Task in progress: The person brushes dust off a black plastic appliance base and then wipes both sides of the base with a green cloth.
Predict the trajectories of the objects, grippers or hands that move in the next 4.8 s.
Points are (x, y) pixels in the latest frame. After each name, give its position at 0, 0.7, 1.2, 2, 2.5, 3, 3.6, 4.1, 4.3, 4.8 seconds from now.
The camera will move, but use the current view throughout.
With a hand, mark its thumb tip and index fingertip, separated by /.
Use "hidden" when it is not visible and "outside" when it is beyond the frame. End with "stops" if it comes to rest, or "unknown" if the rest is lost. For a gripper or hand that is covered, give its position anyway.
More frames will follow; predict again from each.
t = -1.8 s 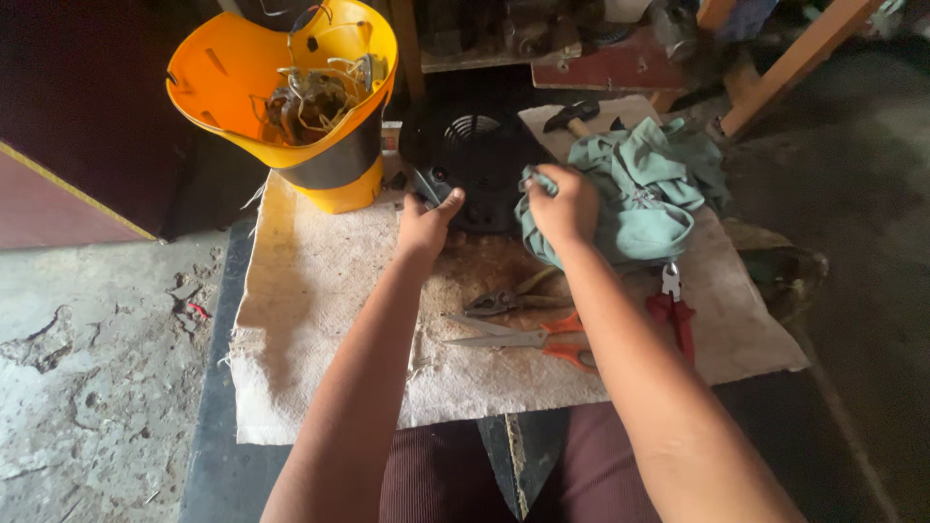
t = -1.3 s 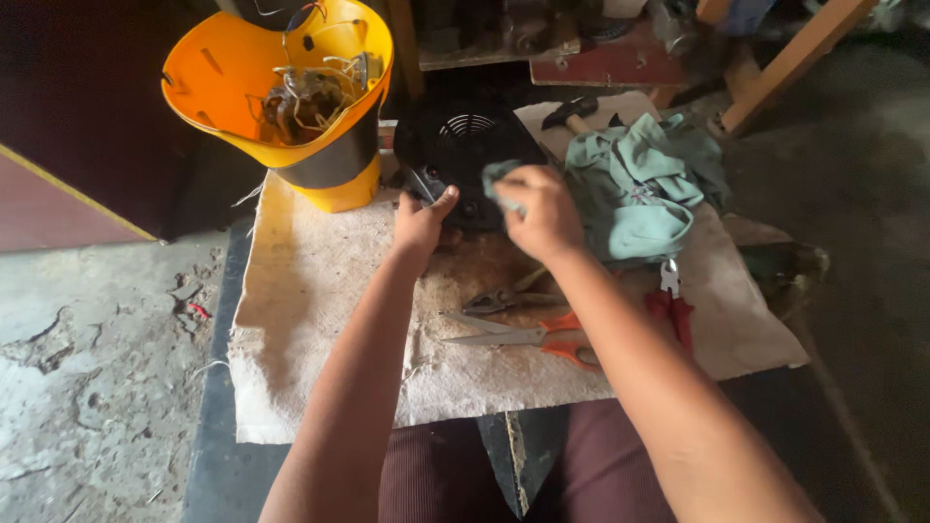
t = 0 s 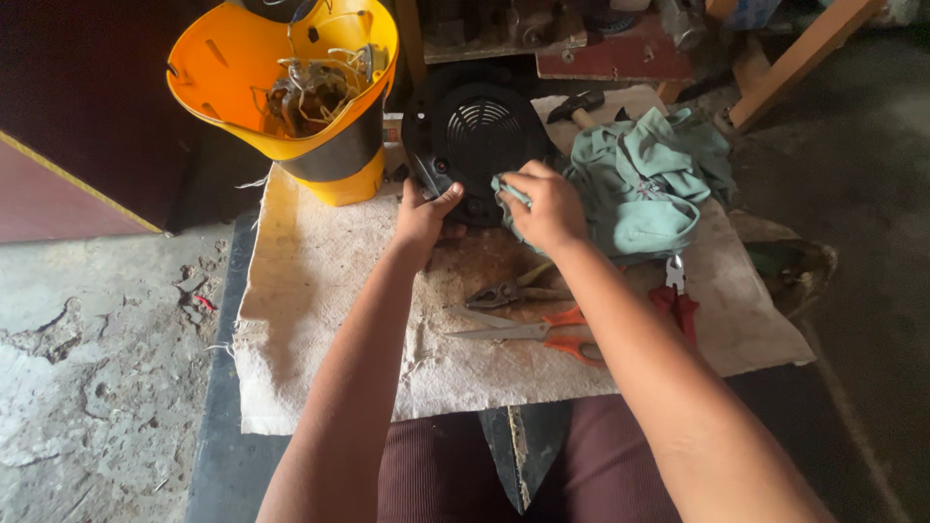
left hand: (458, 186)/(435, 172) (457, 183)/(439, 180) (455, 177)/(440, 181) (461, 169)/(426, 182) (460, 169)/(423, 180) (443, 164)/(423, 181) (433, 168)/(433, 169) (435, 179)/(431, 168) (440, 183)/(437, 168) (459, 186)/(454, 182)
right hand: (505, 193)/(505, 177) (549, 174)/(555, 160) (529, 189)/(519, 179) (530, 201)/(520, 193) (541, 182)/(545, 174) (534, 178)/(536, 163) (545, 175)/(546, 164) (539, 173)/(541, 162) (515, 193)/(515, 189) (501, 194)/(505, 191)

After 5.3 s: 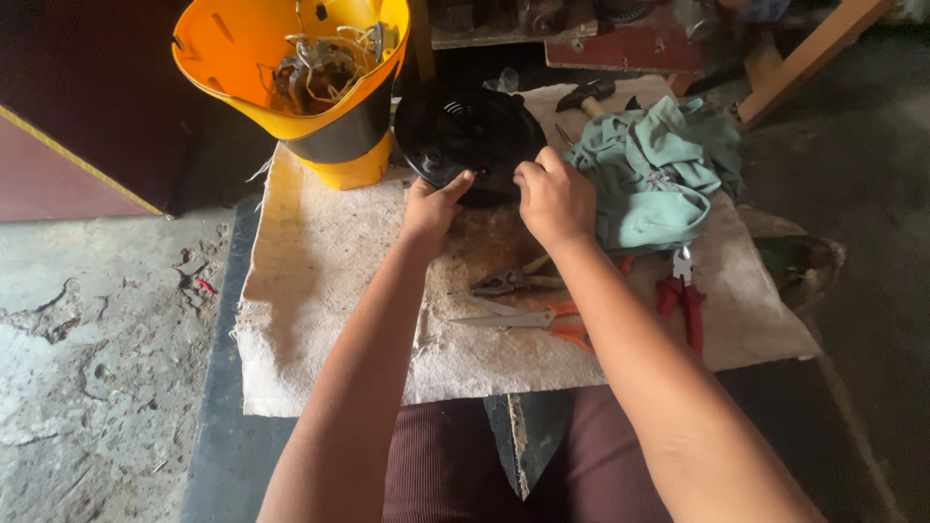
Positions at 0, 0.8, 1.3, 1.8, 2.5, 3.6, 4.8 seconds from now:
left hand: (470, 173)/(463, 168) (464, 170)/(458, 166) (462, 169)/(462, 170) (462, 169)/(462, 169) (427, 158)/(454, 161) (461, 174)/(450, 156) (462, 175)/(453, 161)
right hand: (517, 178)/(519, 180) (569, 150)/(574, 152) (523, 177)/(525, 176) (523, 177)/(523, 178) (561, 154)/(561, 153) (509, 189)/(509, 180) (535, 166)/(536, 165)

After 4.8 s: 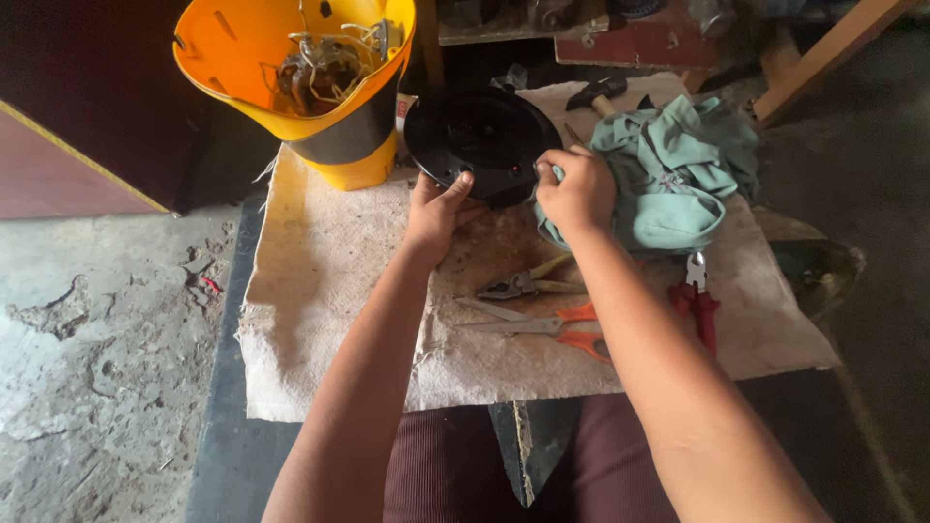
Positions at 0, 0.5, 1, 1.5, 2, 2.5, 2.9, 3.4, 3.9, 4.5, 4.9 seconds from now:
right hand: (541, 166)/(542, 165) (503, 182)/(498, 174) (525, 177)/(527, 178) (523, 178)/(524, 173) (529, 168)/(523, 152) (532, 167)/(533, 134) (534, 160)/(529, 136) (529, 159)/(528, 126) (532, 167)/(514, 146) (536, 165)/(530, 143) (514, 178)/(517, 167)

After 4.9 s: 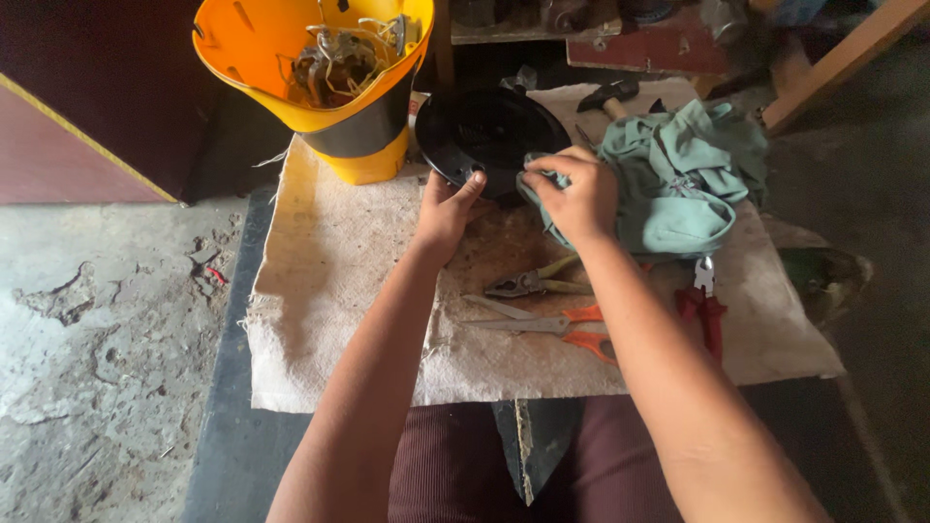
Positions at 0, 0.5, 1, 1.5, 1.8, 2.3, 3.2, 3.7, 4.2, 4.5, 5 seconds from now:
left hand: (477, 175)/(466, 159) (477, 175)/(467, 159) (478, 175)/(467, 160) (475, 175)/(465, 161) (461, 168)/(468, 161) (468, 175)/(448, 158) (474, 166)/(481, 169) stops
right hand: (526, 177)/(530, 165) (514, 188)/(506, 177) (518, 178)/(518, 173) (516, 185)/(514, 175) (536, 167)/(535, 153) (554, 162)/(557, 146) (560, 171)/(562, 167) (497, 190)/(502, 187) (498, 193)/(514, 188) (504, 187)/(510, 179) (506, 176)/(508, 173)

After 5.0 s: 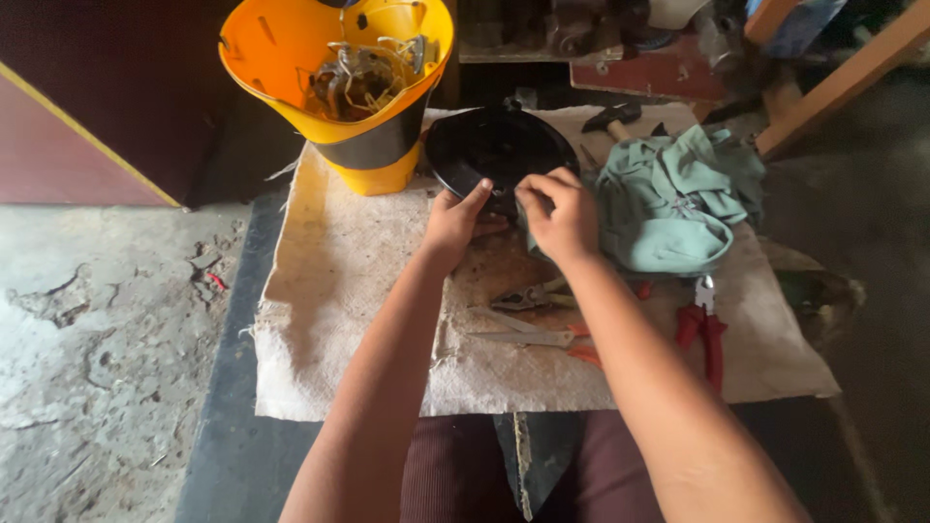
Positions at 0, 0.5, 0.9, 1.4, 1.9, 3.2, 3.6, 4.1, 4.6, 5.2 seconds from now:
black plastic appliance base: (500, 158) (508, 158) (517, 149) (515, 145) (518, 145) (511, 148) (508, 150) (522, 153) (532, 138) (533, 137)
left hand: (484, 181)/(490, 181) (481, 172)/(483, 165) (481, 174)/(488, 169) (482, 177)/(482, 169) (487, 177)/(488, 172) (482, 180)/(482, 175) (461, 170)/(486, 169) (494, 187)/(482, 169) (474, 178)/(481, 168) (472, 174)/(483, 161)
right hand: (518, 190)/(520, 186) (548, 180)/(550, 180) (539, 190)/(541, 184) (527, 206)/(530, 204) (518, 207)/(521, 203) (516, 209)/(517, 205) (565, 176)/(571, 172) (539, 180)/(544, 165) (519, 212)/(506, 204) (494, 166)/(499, 163)

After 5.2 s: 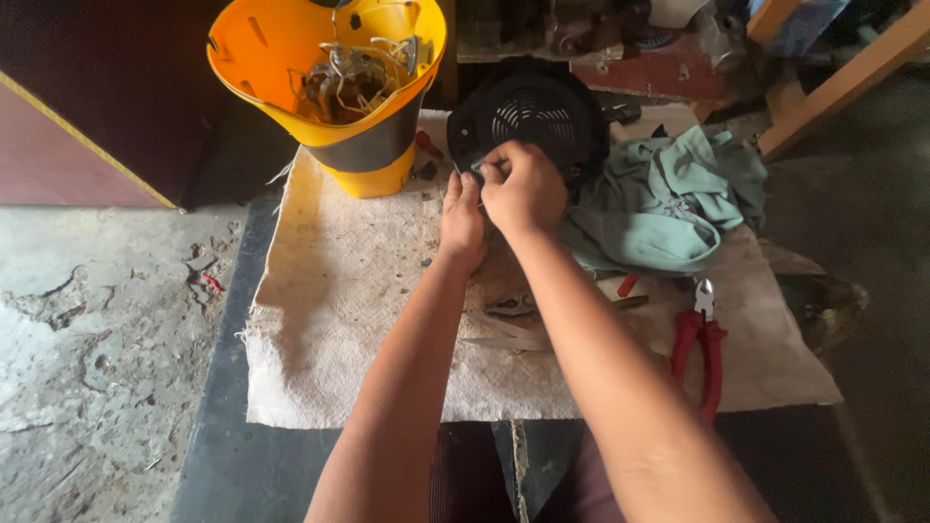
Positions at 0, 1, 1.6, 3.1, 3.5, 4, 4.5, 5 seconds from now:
green cloth: (663, 200) (664, 196) (662, 197) (663, 196) (675, 193) (683, 195) (673, 196) (672, 196)
left hand: (466, 174)/(477, 161) (462, 176)/(466, 166) (446, 178)/(449, 164) (461, 178)/(468, 166) (460, 180)/(466, 165) (463, 177)/(471, 166) (461, 181)/(465, 169) (456, 178)/(462, 165)
right hand: (487, 166)/(492, 163) (639, 160)/(643, 157) (546, 184)/(545, 165) (496, 226)/(495, 168) (528, 178)/(555, 131) (529, 187)/(542, 146) (595, 178)/(596, 143) (588, 185)/(593, 134)

